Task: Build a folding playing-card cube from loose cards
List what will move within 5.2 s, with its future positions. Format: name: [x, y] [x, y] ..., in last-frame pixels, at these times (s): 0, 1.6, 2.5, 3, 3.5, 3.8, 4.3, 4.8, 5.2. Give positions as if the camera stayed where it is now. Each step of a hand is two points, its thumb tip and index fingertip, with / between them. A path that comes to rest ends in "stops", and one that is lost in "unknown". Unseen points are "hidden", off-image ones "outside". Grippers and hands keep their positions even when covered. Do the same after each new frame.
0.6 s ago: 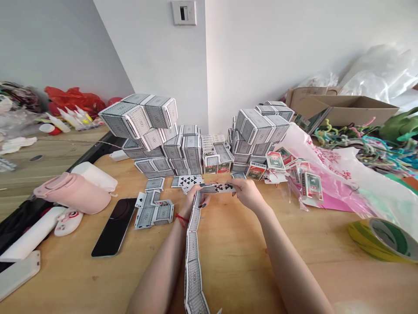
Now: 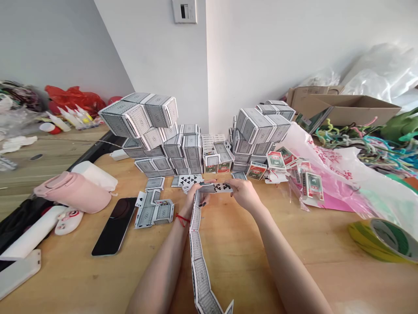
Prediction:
chain of linked folded playing cards: [196, 249] hidden [212, 252] [220, 251] [222, 248] [220, 245] [204, 246] [218, 253] [220, 252]
black clubs playing card: [222, 188] [219, 189] [221, 186] [218, 186] [213, 186] [212, 191] [211, 192] [213, 187] [210, 189]
right hand: [234, 187]/[223, 186] [229, 193]/[216, 186] [229, 185]/[221, 183] [228, 188]/[217, 182] [217, 197]/[210, 182] [215, 191]/[212, 186] [215, 192]/[215, 191] [217, 188]/[220, 192] [219, 191]/[220, 195]

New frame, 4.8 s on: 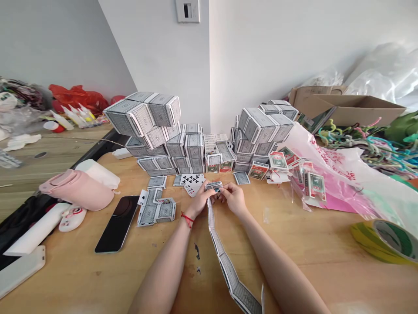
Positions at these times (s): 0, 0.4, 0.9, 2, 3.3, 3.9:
chain of linked folded playing cards: [220, 251] [221, 251] [231, 247] [221, 243] [221, 201] [224, 210]
black clubs playing card: [215, 187] [212, 188] [213, 189] [207, 177] [199, 183] [201, 186]
left hand: [216, 190]/[213, 191] [218, 192]/[216, 190] [217, 188]/[217, 190] [201, 179]/[202, 176] [184, 179]/[191, 173] [196, 185]/[205, 176]
right hand: [219, 187]/[222, 192] [221, 190]/[222, 194] [221, 192]/[221, 195] [228, 182]/[223, 183] [254, 176]/[242, 175] [249, 177]/[238, 175]

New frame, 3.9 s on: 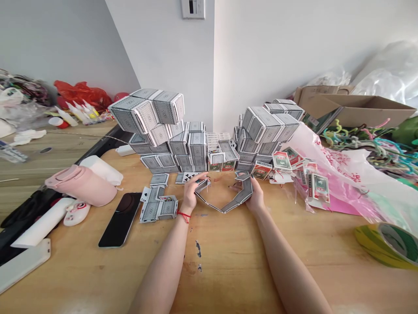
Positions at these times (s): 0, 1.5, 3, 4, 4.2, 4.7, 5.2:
chain of linked folded playing cards: [226, 208] [224, 228] [224, 232] [216, 235] [216, 231] stops
black clubs playing card: [204, 184] [207, 182] [216, 187] [211, 185] stops
folded grey-backed playing card: [244, 177] [244, 177] [243, 176] [223, 186] stops
left hand: [198, 183]/[207, 174] [202, 184]/[209, 180] [206, 194]/[217, 187] [206, 191]/[216, 184] [203, 190]/[212, 182] stops
right hand: [252, 177]/[241, 174] [238, 186]/[232, 184] [242, 182]/[246, 175] [230, 192]/[230, 192] [233, 192]/[233, 191] [234, 194]/[233, 194] [233, 194]/[234, 195]

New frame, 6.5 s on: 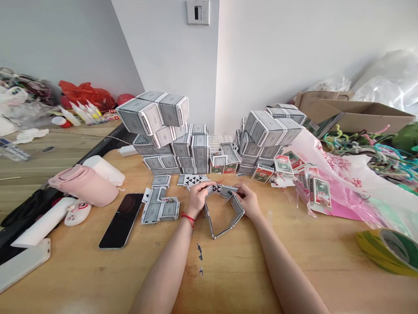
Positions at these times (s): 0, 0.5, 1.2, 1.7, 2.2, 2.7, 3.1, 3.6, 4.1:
left hand: [206, 193]/[216, 186] [207, 193]/[217, 185] [209, 194]/[218, 188] [211, 194]/[220, 190] [212, 194]/[222, 191] [214, 194]/[220, 189] [213, 192]/[218, 193] [213, 192]/[215, 196] [210, 191]/[218, 186]
right hand: [232, 193]/[233, 192] [231, 192]/[231, 192] [231, 193]/[229, 191] [229, 193]/[227, 192] [226, 195]/[224, 193] [228, 195]/[227, 192] [227, 196]/[223, 193] [224, 196]/[221, 193] [231, 196]/[231, 185]

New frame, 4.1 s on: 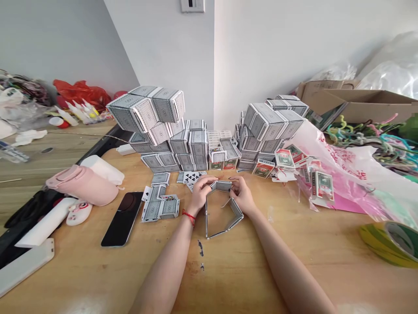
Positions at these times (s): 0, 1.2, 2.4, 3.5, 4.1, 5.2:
chain of linked folded playing cards: [216, 235] [219, 232] [224, 235] [221, 232] [234, 260] [225, 255]
folded grey-backed playing card: [223, 185] [223, 189] [228, 195] hidden hidden hidden
folded grey-backed playing card: [180, 177] [181, 179] [191, 180] [208, 176] [217, 181] [220, 182]
loose face-up playing cards: [193, 178] [198, 180] [213, 178] stops
left hand: [209, 188]/[217, 182] [195, 180]/[193, 175] [188, 175]/[186, 173] [207, 178]/[206, 175] [214, 182]/[212, 180] [215, 184]/[214, 185]
right hand: [231, 192]/[230, 181] [235, 183]/[231, 185] [249, 179]/[246, 188] [225, 192]/[223, 193] [237, 187]/[230, 182] [239, 182]/[237, 182]

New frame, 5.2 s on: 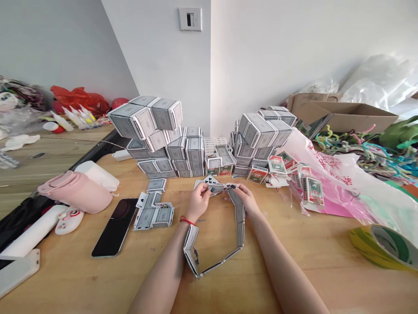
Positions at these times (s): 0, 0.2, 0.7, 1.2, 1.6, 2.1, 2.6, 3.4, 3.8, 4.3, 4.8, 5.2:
chain of linked folded playing cards: [221, 263] [220, 263] [216, 264] [215, 265] [218, 263] [220, 263] [223, 264] [218, 256] [217, 245] [221, 244] [231, 241] [226, 246]
folded grey-backed playing card: [216, 188] [217, 188] [218, 190] [220, 189] [220, 189] [220, 189] [220, 189] [231, 186] [237, 185] [238, 186] hidden hidden
left hand: [211, 190]/[210, 191] [211, 190]/[210, 192] [212, 192]/[211, 195] [215, 192]/[219, 191] [213, 191]/[217, 191] [215, 191]/[220, 190] [215, 192]/[218, 193] [216, 191]/[219, 190] [200, 181]/[205, 182] [195, 242]/[183, 225] [200, 203]/[204, 197] [206, 207]/[213, 207]
right hand: [234, 187]/[233, 188] [234, 187]/[233, 190] [234, 185]/[233, 191] [232, 187]/[227, 189] [232, 188]/[233, 195] [232, 188]/[233, 195] [232, 190]/[237, 196] [241, 185]/[239, 184] [247, 185]/[245, 183] [248, 187]/[246, 184] [246, 190]/[238, 188] [234, 193]/[229, 193]

